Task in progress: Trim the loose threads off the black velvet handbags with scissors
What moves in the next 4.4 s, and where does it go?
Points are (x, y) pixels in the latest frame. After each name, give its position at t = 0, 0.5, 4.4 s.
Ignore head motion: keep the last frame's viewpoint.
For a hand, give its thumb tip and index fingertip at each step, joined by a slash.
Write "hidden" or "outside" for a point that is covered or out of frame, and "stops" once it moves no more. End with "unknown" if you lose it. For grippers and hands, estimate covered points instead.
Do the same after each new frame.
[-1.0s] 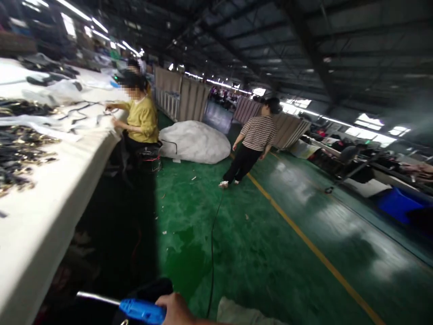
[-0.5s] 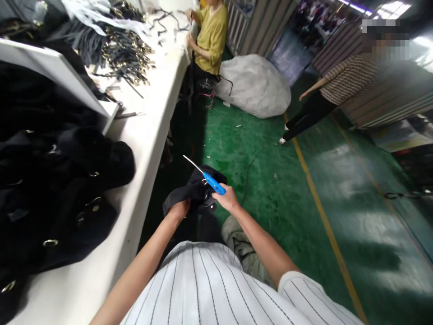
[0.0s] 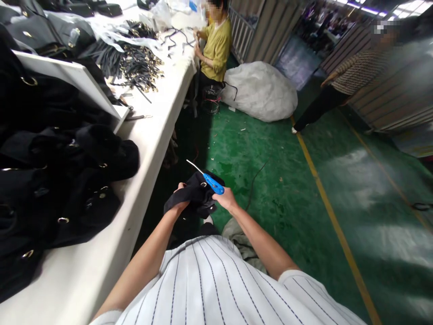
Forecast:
blue air blow gun with hose: (213, 183) (212, 183) (202, 224)
black velvet handbag: (193, 195) (198, 204) (133, 287)
left hand: (192, 191)/(190, 186) (211, 212)/(205, 206) (155, 274)/(151, 272)
right hand: (213, 195)/(217, 196) (215, 194)/(216, 193) (213, 221)/(214, 225)

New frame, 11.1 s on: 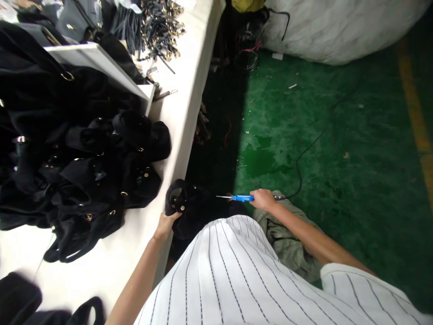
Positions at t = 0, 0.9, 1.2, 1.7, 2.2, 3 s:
blue air blow gun with hose: (243, 198) (225, 201) (218, 200) (231, 185) (229, 187) (239, 196)
black velvet handbag: (189, 208) (203, 205) (206, 200) (210, 201) (210, 212) (196, 214)
left hand: (183, 211)/(180, 207) (208, 211)/(208, 214) (211, 213)/(213, 216) (215, 213)/(215, 215) (212, 227)/(214, 223) (190, 222)/(187, 222)
right hand: (251, 200)/(253, 199) (236, 197)/(237, 197) (226, 199)/(229, 200) (239, 187)/(241, 187) (237, 189)/(240, 190) (245, 200)/(249, 201)

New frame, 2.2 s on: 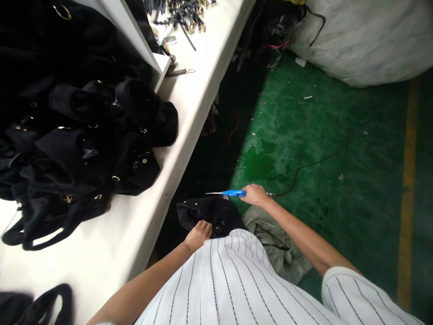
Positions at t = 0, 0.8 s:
blue air blow gun with hose: (234, 193) (243, 204)
black velvet handbag: (208, 215) (193, 215)
left hand: (209, 232)/(211, 228) (186, 223)/(182, 223)
right hand: (243, 198)/(245, 198) (249, 210)/(253, 212)

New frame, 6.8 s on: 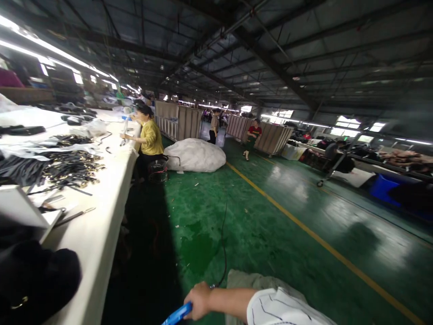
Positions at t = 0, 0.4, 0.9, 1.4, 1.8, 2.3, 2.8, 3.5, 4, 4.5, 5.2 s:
blue air blow gun with hose: (178, 315) (188, 286) (184, 314) (201, 302) (207, 309) (193, 308) (178, 307) outside outside outside (161, 299)
right hand: (187, 320)/(191, 313) (187, 299)/(193, 299) (189, 311)/(182, 311) (206, 296)/(200, 297) (215, 302)/(212, 303) unknown

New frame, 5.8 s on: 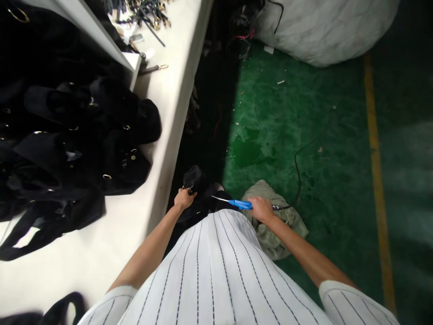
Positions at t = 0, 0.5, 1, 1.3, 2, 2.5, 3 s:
blue air blow gun with hose: (241, 205) (231, 194) (241, 201) (245, 205) (241, 196) (248, 197) (240, 207)
black velvet handbag: (200, 194) (197, 201) (196, 199) (196, 190) (189, 200) (180, 201) hidden
left hand: (195, 193)/(192, 193) (192, 209)/(193, 210) (191, 197)/(189, 196) (186, 183)/(186, 183) (179, 198)/(181, 195) (167, 206)/(172, 199) unknown
right hand: (247, 208)/(249, 209) (238, 196)/(240, 197) (247, 203)/(250, 204) (253, 204)/(255, 206) (248, 196)/(251, 198) (254, 197)/(256, 199) (246, 206)/(248, 207)

